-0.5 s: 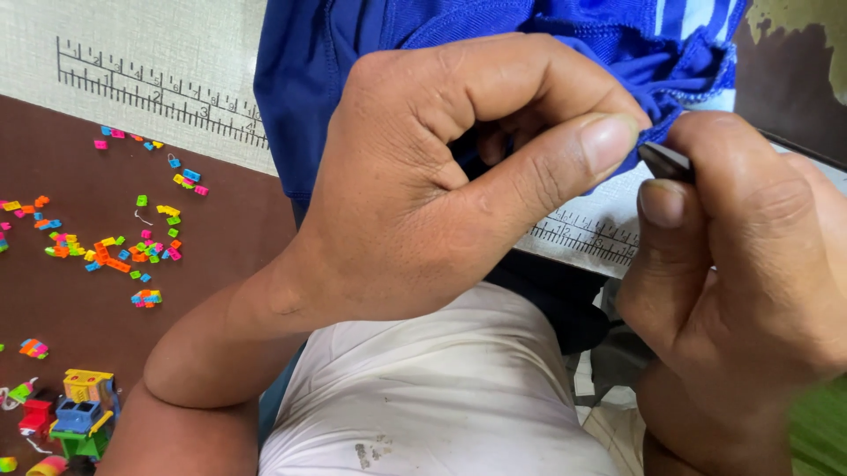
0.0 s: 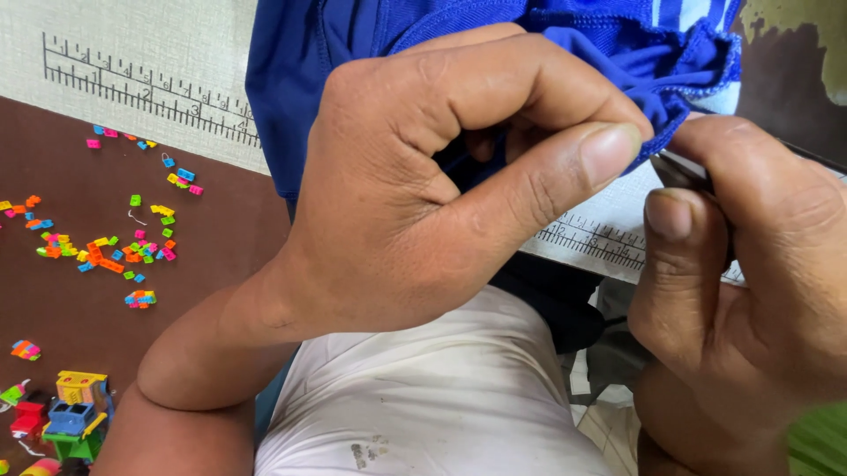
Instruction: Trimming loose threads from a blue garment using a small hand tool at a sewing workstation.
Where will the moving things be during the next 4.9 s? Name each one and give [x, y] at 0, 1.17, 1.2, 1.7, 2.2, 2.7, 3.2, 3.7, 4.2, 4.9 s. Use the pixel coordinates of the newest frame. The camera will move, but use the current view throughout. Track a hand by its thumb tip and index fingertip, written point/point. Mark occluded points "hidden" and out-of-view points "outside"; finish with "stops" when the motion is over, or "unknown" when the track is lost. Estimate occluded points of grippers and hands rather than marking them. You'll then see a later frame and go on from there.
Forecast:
blue garment with light stripes: [476, 20] [485, 13] [488, 13] [479, 5] [462, 14] [458, 19] [456, 23] outside [483, 0] [497, 87]
small black thread snips: [699, 185] [676, 179] [678, 182] [744, 271] [696, 200] [688, 191] [683, 190] [683, 228] [817, 211] hidden
left hand: [591, 175]/[579, 167] [591, 185]/[588, 175] [590, 186]/[588, 177] [589, 187]/[588, 177] [573, 164]/[573, 159] [570, 170]/[573, 167] [579, 184]/[588, 177] [593, 165]/[602, 164] [599, 182]/[594, 186] [637, 227]/[659, 203]
right hand: [690, 177]/[680, 129] [670, 185]/[665, 135] [673, 186]/[666, 133] [680, 200]/[685, 132] [657, 202]/[674, 139] [639, 201]/[653, 150] [616, 199]/[633, 171] [619, 207]/[638, 201] [758, 173]/[751, 160] [795, 171]/[814, 152]

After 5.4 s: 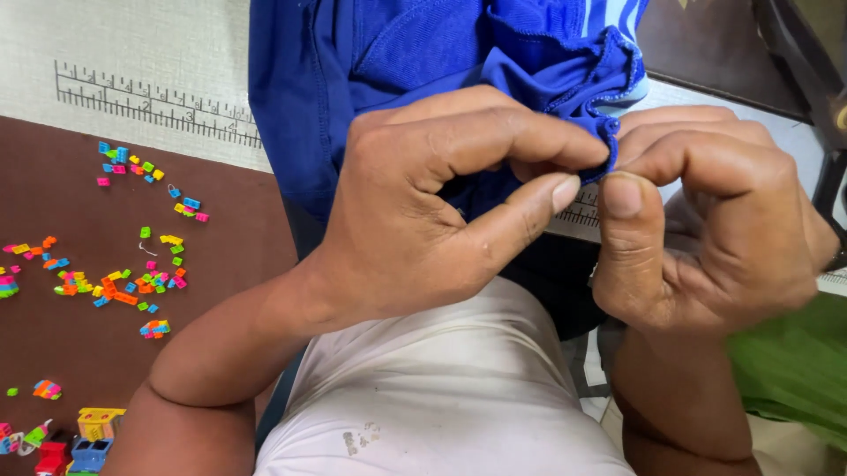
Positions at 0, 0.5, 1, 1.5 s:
blue garment with light stripes: [430, 63] [399, 24] [392, 5] outside
left hand: [569, 167]/[593, 150] [656, 124]/[589, 141] [622, 117]/[608, 125] [647, 141]/[594, 153]
right hand: [627, 168]/[646, 169] [667, 179]/[675, 175] [699, 139]/[696, 150] [649, 162]/[621, 165]

